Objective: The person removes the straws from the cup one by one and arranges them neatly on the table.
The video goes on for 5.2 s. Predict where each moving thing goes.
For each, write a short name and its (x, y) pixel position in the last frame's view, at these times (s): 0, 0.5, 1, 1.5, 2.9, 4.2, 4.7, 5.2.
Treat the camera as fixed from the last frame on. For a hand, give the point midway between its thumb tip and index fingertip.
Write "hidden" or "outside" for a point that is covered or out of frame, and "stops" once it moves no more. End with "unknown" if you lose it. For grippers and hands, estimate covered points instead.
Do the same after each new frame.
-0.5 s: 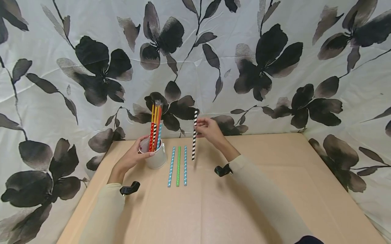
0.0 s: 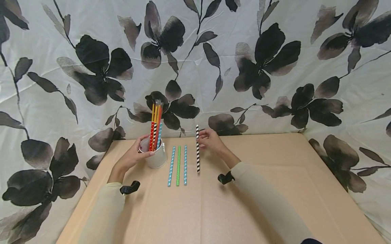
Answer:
black and white striped straw: (198, 149) (195, 161) stops
blue straw with white dots: (159, 137) (159, 137) (159, 137) (159, 137) (159, 137) (160, 136) (161, 135) (165, 131)
right hand: (196, 138) (194, 150) (194, 152) (194, 150) (187, 142) (158, 134) (160, 133) (164, 126)

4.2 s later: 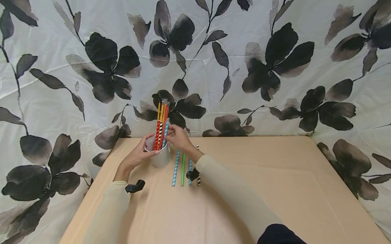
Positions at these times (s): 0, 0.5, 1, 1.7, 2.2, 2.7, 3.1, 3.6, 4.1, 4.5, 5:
blue straw with white dots: (166, 136) (167, 134) (171, 131) (173, 125) (182, 121) (192, 126) (200, 133) (203, 142) (206, 151) (207, 155) (207, 161)
right hand: (164, 133) (166, 132) (170, 126) (175, 114) (182, 110) (191, 114) (199, 119) (202, 129) (205, 138) (205, 143) (205, 149)

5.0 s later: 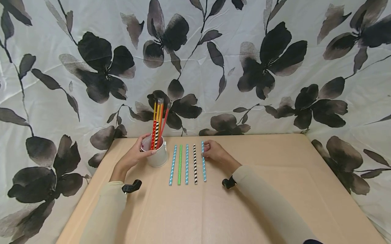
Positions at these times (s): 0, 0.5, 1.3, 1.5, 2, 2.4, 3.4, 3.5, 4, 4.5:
right hand: (201, 150) (200, 152) (201, 151) (201, 152) (201, 151) (199, 145) (175, 138) (171, 138) (162, 132) (157, 133)

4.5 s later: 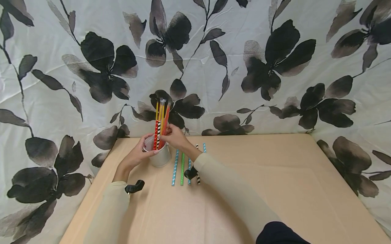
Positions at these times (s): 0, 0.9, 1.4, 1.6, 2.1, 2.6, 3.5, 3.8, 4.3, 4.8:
black and white striped straw: (159, 135) (159, 135) (159, 135) (160, 133) (163, 128) (162, 122) (170, 104) (179, 102) (192, 109) (202, 123)
right hand: (159, 133) (156, 136) (157, 135) (159, 133) (164, 123) (164, 112) (173, 96) (180, 92) (192, 96) (201, 109)

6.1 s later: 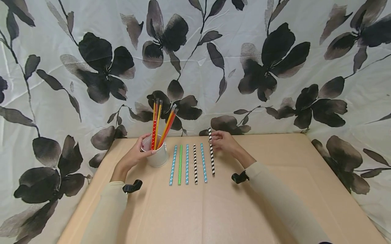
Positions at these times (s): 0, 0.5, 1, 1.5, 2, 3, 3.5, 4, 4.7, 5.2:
black and white striped straw: (212, 152) (212, 156) (211, 162) (211, 164) stops
right hand: (210, 139) (210, 145) (209, 152) (208, 153) (209, 154) (208, 151) (199, 147) (183, 144) (162, 135) (155, 130)

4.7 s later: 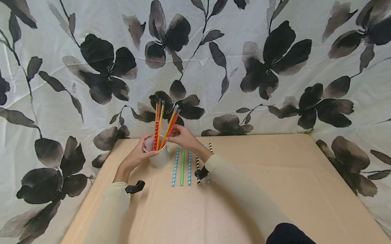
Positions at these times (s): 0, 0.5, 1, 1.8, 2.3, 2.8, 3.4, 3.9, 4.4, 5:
red straw with white dots: (156, 136) (156, 136) (154, 136) (148, 137) (147, 137) (147, 138) (152, 135) (161, 129) (164, 125) (165, 113)
right hand: (165, 135) (158, 130) (154, 128) (150, 129) (148, 130) (146, 131) (150, 127) (160, 122) (165, 115) (165, 103)

